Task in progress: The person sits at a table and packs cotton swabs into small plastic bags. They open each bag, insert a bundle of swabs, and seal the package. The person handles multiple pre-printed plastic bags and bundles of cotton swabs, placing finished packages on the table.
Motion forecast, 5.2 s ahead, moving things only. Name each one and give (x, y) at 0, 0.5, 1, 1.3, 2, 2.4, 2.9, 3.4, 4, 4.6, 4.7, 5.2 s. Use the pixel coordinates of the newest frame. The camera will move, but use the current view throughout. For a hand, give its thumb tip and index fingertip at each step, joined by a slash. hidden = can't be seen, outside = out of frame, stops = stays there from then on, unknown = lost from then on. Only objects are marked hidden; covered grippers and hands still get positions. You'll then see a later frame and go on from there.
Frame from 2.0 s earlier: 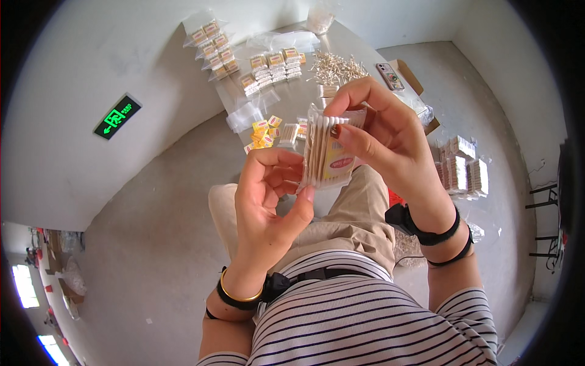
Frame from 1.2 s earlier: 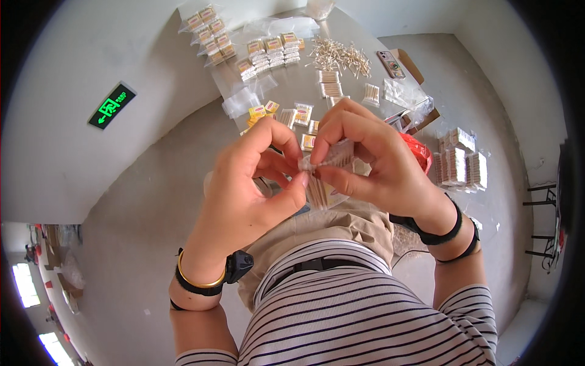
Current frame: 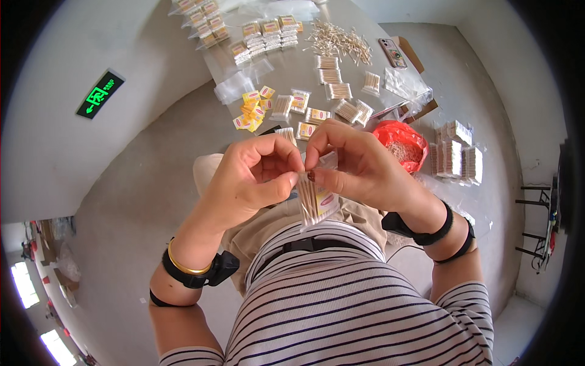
clear zip bag of cotton swabs with yellow label: (319, 194) (323, 152) (320, 148) (318, 146) (316, 144) (318, 146) (308, 163) (319, 176) (318, 174) (317, 179) (314, 195) (316, 225)
left hand: (295, 178)/(296, 168) (302, 169)/(295, 160) (304, 179)/(292, 160) (298, 178)/(287, 159) (295, 173)/(286, 155) (304, 160)/(296, 140) (292, 186)/(288, 168) (300, 200)/(292, 186) (297, 197)/(290, 182) (300, 182)/(291, 161) (300, 189)/(293, 172) (306, 223)/(304, 213)
right hand: (314, 177)/(310, 165) (329, 130)/(327, 120) (330, 123)/(329, 113) (327, 123)/(326, 111) (328, 124)/(326, 113) (322, 129)/(322, 114) (319, 179)/(319, 160) (317, 194)/(320, 180) (317, 190)/(315, 181) (323, 172)/(315, 155) (320, 182)/(314, 167) (321, 212)/(319, 206)

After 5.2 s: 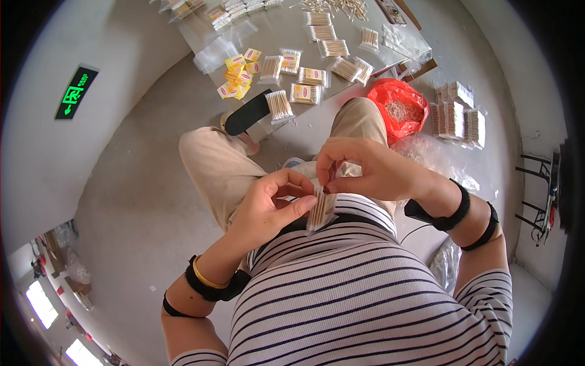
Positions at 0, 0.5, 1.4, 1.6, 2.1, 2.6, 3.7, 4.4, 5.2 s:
clear zip bag of cotton swabs with yellow label: (323, 203) (322, 202) (318, 195) (317, 191) (320, 195) (316, 200) (322, 205) (319, 200) (306, 161)
left hand: (311, 201)/(307, 190) (313, 194)/(307, 186) (298, 206)/(301, 192) (293, 206)/(299, 192) (297, 200)/(296, 181) (292, 190)/(292, 175) (301, 204)/(301, 187) (296, 204)/(292, 182) (300, 164)/(293, 115)
right hand: (328, 189)/(325, 182) (328, 184)/(323, 178) (328, 204)/(310, 179) (320, 204)/(307, 176) (313, 200)/(311, 178) (304, 191)/(305, 180) (314, 206)/(321, 182) (320, 209)/(320, 181) (312, 174)/(298, 136)

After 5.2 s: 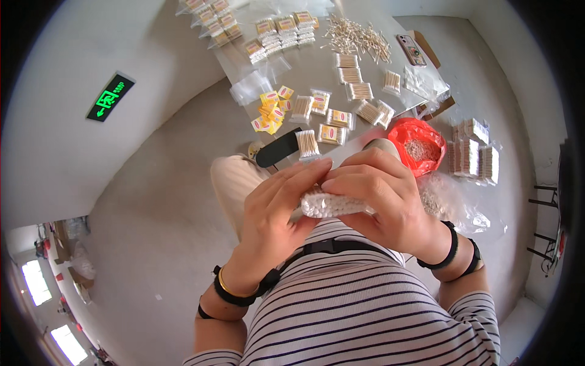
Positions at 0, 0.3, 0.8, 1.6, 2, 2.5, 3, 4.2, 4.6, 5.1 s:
clear zip bag of cotton swabs with yellow label: (333, 202) (328, 201) (331, 193) (328, 211) (326, 212) (320, 222) (335, 223) (338, 216) (334, 218) (330, 214)
left hand: (326, 203)/(325, 164) (323, 196)/(324, 168) (317, 217)/(307, 195) (338, 225)/(300, 184) (335, 231)/(303, 172) (349, 229)/(303, 164) (355, 245)/(315, 166) (334, 233)/(280, 203) (330, 230)/(272, 204) (334, 231)/(273, 213)
right hand: (336, 213)/(330, 184) (330, 220)/(321, 180) (335, 216)/(329, 182) (346, 208)/(323, 190) (339, 208)/(321, 189) (326, 209)/(314, 188) (341, 213)/(319, 191) (337, 218)/(319, 190) (349, 246)/(362, 211) (352, 242)/(345, 230)

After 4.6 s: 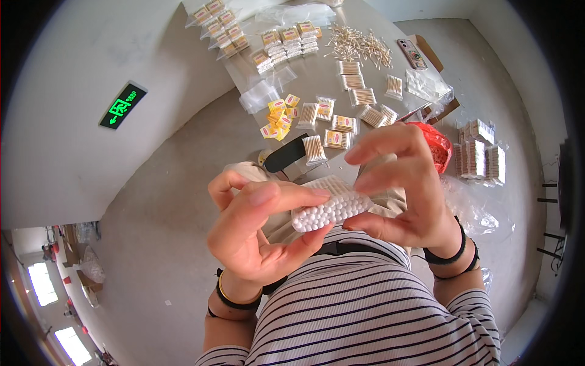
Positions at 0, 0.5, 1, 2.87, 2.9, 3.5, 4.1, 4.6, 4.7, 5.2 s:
clear zip bag of cotton swabs with yellow label: (328, 200) (326, 199) (328, 207) (336, 216) (336, 216) (334, 219) (334, 221) (332, 222) (331, 223) (345, 230)
left hand: (329, 218)/(269, 178) (332, 219)/(269, 184) (330, 233)/(285, 202) (325, 246)/(332, 255) (325, 246)/(332, 255) (331, 259)/(338, 272) (326, 265)/(334, 273) (320, 267)/(325, 274) (319, 267)/(324, 274) (329, 242)/(328, 234)
right hand: (346, 230)/(355, 195) (350, 230)/(341, 214) (347, 227)/(336, 200) (358, 242)/(356, 251) (358, 242)/(356, 251) (356, 251)/(360, 271) (360, 251)/(361, 274) (355, 249)/(358, 270) unknown

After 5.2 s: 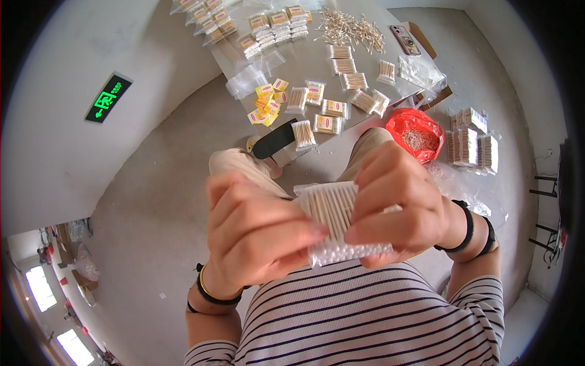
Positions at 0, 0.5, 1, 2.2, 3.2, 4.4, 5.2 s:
clear zip bag of cotton swabs with yellow label: (339, 222) (344, 224) (341, 216) (331, 204) (338, 196) (329, 198) (338, 210)
left hand: (322, 235)/(321, 228) (324, 241)/(321, 212) (323, 229)/(318, 206) (318, 219)/(313, 200) (328, 216)/(314, 191) (324, 213)/(322, 195) (327, 222)/(328, 202)
right hand: (355, 236)/(354, 234) (354, 241)/(339, 212) (347, 232)/(337, 208) (345, 219)/(330, 194) (356, 205)/(347, 178) (344, 203)/(329, 172) (349, 204)/(334, 184)

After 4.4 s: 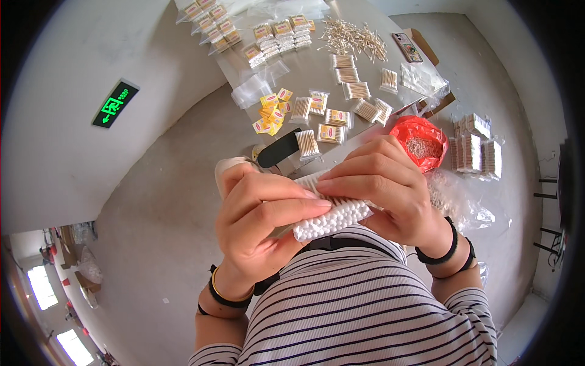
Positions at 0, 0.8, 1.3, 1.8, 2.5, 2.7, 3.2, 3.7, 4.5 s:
clear zip bag of cotton swabs with yellow label: (328, 207) (336, 218) (349, 239) (372, 270) (359, 268) (340, 256) (342, 248) (331, 230) (339, 241)
left hand: (323, 221)/(321, 204) (326, 230)/(326, 212) (348, 237)/(342, 237) (372, 281)/(396, 265) (363, 277)/(390, 256) (354, 280)/(344, 234) (349, 253)/(350, 235) (336, 242)/(337, 223) (343, 253)/(344, 233)
right hand: (343, 212)/(328, 182) (348, 213)/(332, 193) (362, 222)/(346, 215) (376, 245)/(373, 242) (360, 251)/(342, 234) (331, 241)/(315, 213) (313, 248)/(290, 226) (314, 233)/(300, 219) (322, 241)/(306, 225)

